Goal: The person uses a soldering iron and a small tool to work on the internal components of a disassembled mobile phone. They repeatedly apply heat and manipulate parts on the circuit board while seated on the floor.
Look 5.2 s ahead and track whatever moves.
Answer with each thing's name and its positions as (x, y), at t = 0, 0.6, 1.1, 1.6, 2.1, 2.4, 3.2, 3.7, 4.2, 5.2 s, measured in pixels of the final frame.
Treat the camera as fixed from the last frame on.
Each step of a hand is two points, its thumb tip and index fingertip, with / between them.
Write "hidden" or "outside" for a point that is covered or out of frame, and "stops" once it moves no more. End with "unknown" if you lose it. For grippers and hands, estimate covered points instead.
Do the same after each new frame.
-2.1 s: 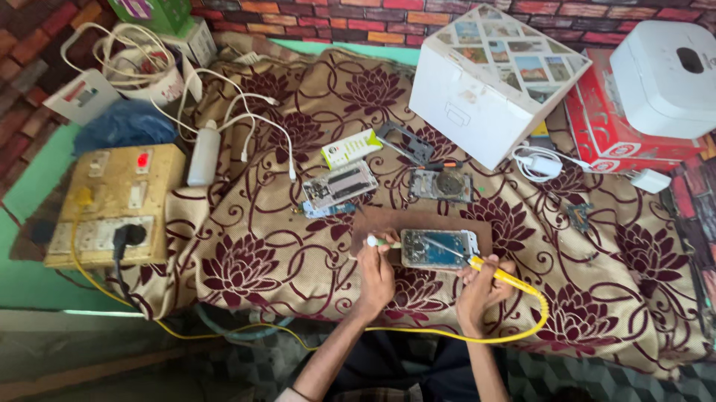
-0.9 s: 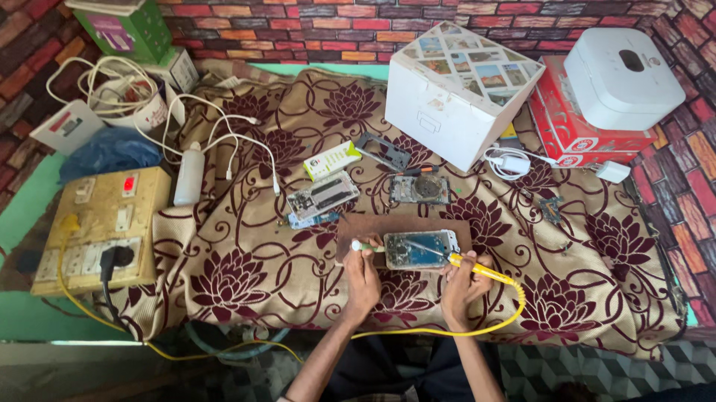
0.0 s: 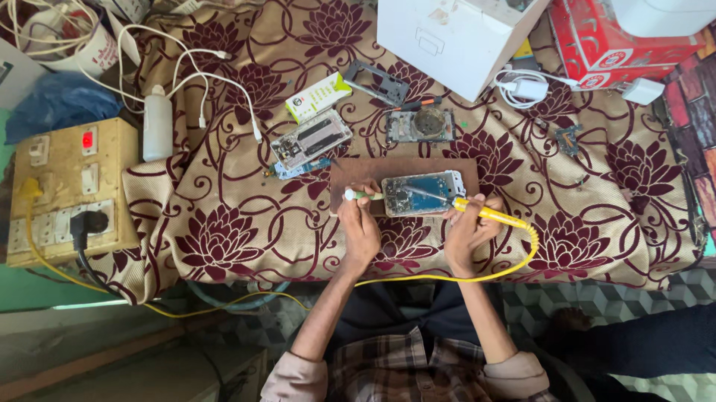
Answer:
yellow soldering iron: (462, 204) (445, 198) (463, 202) (465, 205) (463, 203) (458, 210) (487, 187) (484, 178) (476, 180) (475, 137)
left hand: (362, 196)/(369, 195) (361, 197)/(369, 193) (362, 197)/(369, 196) (361, 198)/(367, 196) (362, 201)/(368, 198) (361, 201)/(368, 198) (359, 198)/(367, 196) (354, 188)/(365, 189) (352, 184)/(363, 183) (364, 197)/(372, 193)
right hand: (473, 197)/(472, 210) (431, 180)/(445, 205) (474, 190)/(471, 205) (478, 197)/(477, 209) (473, 198)/(473, 211) (466, 200)/(468, 216) (513, 179)/(496, 198) (515, 176)/(491, 175) (497, 177)/(479, 175) (473, 132)/(473, 143)

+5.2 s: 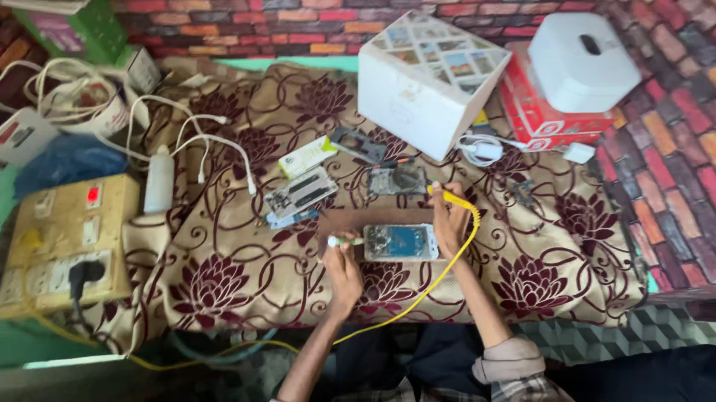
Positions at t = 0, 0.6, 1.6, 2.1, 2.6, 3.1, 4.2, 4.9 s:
yellow soldering iron: (436, 192) (438, 195) (451, 238) (452, 243) (454, 240) (452, 240) (446, 247) (442, 249)
small green screwdriver with white cap: (342, 241) (342, 247) (339, 246) (358, 256) (354, 245) (332, 245) (336, 247) (337, 247)
left hand: (343, 243)/(351, 241) (344, 243)/(352, 241) (344, 246)/(351, 247) (358, 260)/(367, 256) (356, 249)/(362, 250) (333, 246)/(342, 240) (336, 246)/(344, 247) (338, 249)/(348, 248)
right hand: (434, 188)/(436, 197) (437, 187)/(436, 197) (462, 243)/(454, 234) (461, 248)/(455, 236) (463, 245)/(455, 234) (462, 244)/(454, 234) (454, 247)/(447, 240) (449, 248)/(443, 241)

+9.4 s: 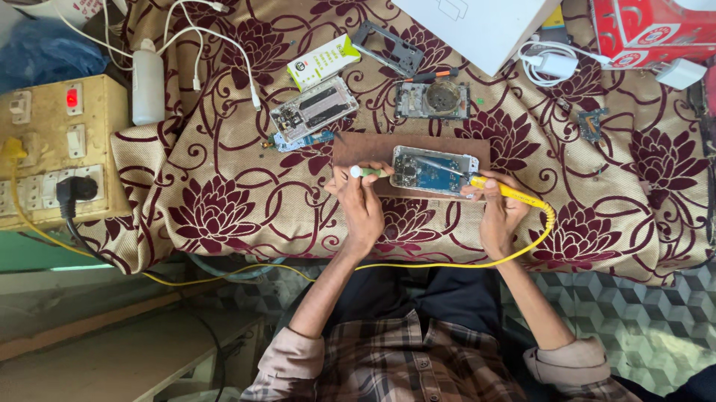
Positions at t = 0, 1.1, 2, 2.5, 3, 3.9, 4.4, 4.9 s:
yellow soldering iron: (479, 183) (476, 181) (463, 193) (488, 188) (476, 190) (492, 180) (478, 188) (478, 187)
right hand: (489, 180)/(482, 173) (488, 179)/(480, 173) (464, 188)/(468, 186) (502, 185)/(490, 182) (486, 189)/(478, 184) (513, 177)/(492, 176) (494, 185)/(482, 183) (493, 183)/(481, 181)

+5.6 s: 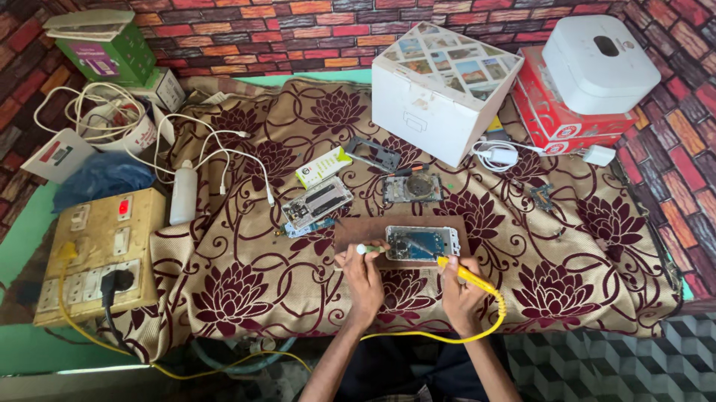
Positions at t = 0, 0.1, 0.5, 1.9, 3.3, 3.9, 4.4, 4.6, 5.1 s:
yellow soldering iron: (445, 262) (442, 262) (434, 259) (473, 243) (468, 264) (472, 259) (475, 258) (481, 256) (488, 254)
opened white phone with blue circuit board: (422, 243) (422, 243) (422, 243) (423, 245) (424, 244) (424, 244) (432, 251) (437, 255) (436, 257)
right hand: (449, 261)/(449, 266) (446, 259)/(450, 268) (432, 249)/(440, 266) (486, 241)/(471, 249) (483, 257)/(472, 262) (486, 256)/(474, 260) (492, 255)/(478, 260) (494, 253)/(477, 260) (506, 253)/(487, 253)

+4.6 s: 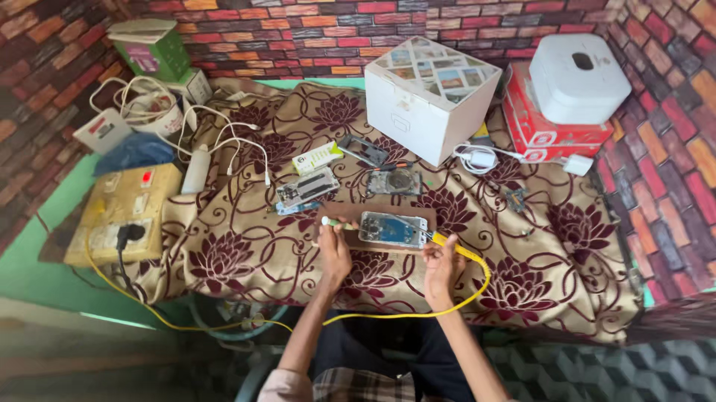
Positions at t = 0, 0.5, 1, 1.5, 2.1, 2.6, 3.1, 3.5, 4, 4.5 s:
yellow soldering iron: (440, 239) (447, 239) (427, 244) (427, 248) (428, 250) (423, 248) (435, 234) (410, 184) stops
small green screwdriver with white cap: (335, 222) (329, 225) (322, 229) (325, 231) (326, 229) stops
opened white phone with blue circuit board: (393, 230) (393, 233) (384, 228) (377, 221) stops
right hand: (451, 237)/(437, 243) (463, 238)/(447, 239) (437, 239)/(428, 245) (439, 243)/(430, 248) (439, 244)/(432, 250) (430, 242)/(424, 250) (442, 229)/(435, 231) (412, 183)/(411, 184) stops

